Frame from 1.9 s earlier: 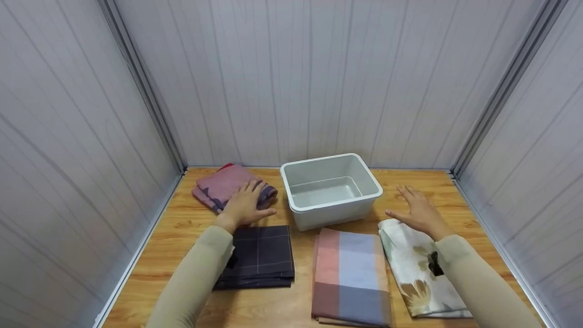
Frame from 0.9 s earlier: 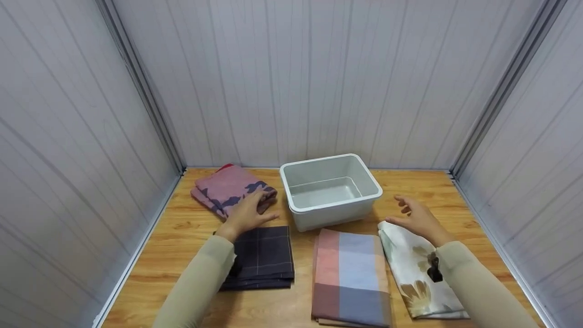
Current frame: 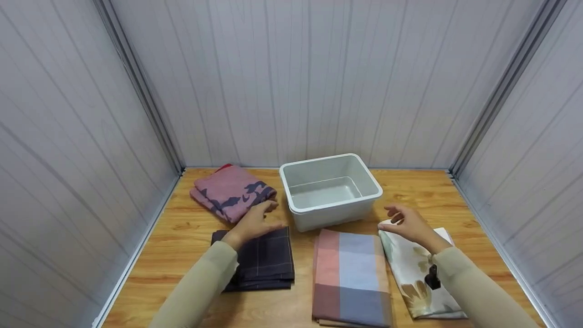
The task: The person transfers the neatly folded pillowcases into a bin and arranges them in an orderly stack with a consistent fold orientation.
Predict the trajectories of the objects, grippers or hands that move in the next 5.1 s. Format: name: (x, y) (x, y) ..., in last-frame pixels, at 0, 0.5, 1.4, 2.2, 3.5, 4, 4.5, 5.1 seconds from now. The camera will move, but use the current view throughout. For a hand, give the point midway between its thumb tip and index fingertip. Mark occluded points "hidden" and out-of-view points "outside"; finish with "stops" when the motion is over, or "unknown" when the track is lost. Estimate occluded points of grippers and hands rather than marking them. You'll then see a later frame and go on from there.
left hand: (280, 212) (284, 220) (295, 232) (309, 240) (320, 244) (321, 246) (323, 246) (333, 237)
right hand: (378, 215) (374, 220) (367, 229) (362, 235) (357, 241) (356, 245) (357, 248) (361, 248)

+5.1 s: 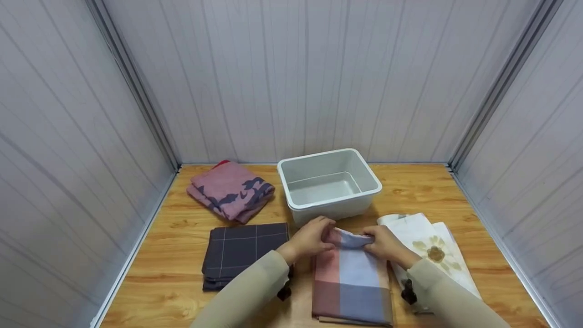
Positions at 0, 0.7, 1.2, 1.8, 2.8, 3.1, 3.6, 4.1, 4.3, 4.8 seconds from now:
pink and blue plaid pillowcase: (351, 274) (351, 275) (351, 276) (350, 275) (341, 252) (340, 238) (336, 232) (333, 222) (332, 221) (336, 218)
left hand: (332, 233) (341, 237) (337, 240) (337, 238) (328, 219) (324, 211) (316, 205) (306, 204) (301, 207) (298, 214)
right hand: (361, 243) (361, 240) (358, 239) (356, 237) (358, 222) (360, 226) (358, 238) (366, 232) (369, 226) (375, 207)

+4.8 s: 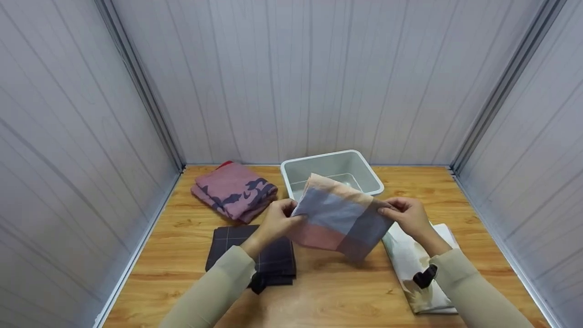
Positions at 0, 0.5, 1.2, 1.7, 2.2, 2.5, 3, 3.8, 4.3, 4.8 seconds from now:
pink and blue plaid pillowcase: (339, 218) (343, 224) (335, 218) (332, 201) (332, 199) (332, 201) (332, 207) (334, 212) (334, 211) (337, 202)
left hand: (301, 213) (307, 210) (308, 192) (306, 175) (301, 167) (297, 170) (292, 179) (297, 195) (296, 194) (297, 187)
right hand: (377, 207) (376, 206) (373, 208) (362, 214) (357, 213) (365, 205) (367, 201) (361, 205) (362, 207) (367, 194)

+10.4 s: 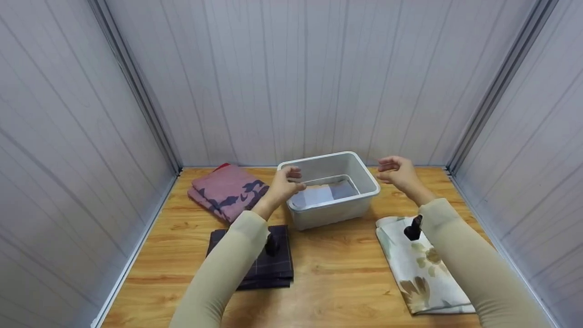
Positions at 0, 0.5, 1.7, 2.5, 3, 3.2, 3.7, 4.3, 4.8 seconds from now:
left hand: (301, 177) (314, 189) (319, 205) stops
right hand: (374, 168) (378, 179) (383, 219) (386, 225) (388, 227) (387, 231) stops

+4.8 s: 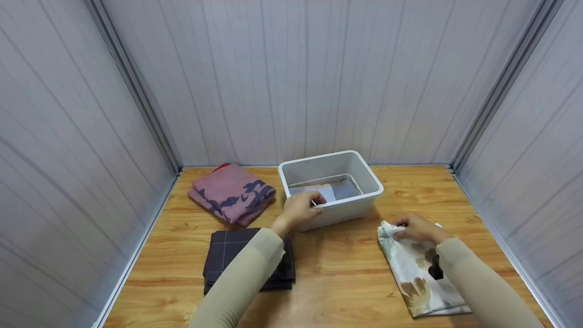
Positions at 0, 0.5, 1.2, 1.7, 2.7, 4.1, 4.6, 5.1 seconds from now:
white floral pillowcase: (419, 268) (414, 263) (401, 255) (385, 246) (369, 228) (342, 226) (342, 231) (344, 236)
left hand: (321, 205) (321, 205) (321, 204) (318, 200) (328, 230) (307, 201) stops
right hand: (389, 233) (388, 226) (384, 217) (382, 208) (379, 194) (374, 205) (372, 211) (370, 208)

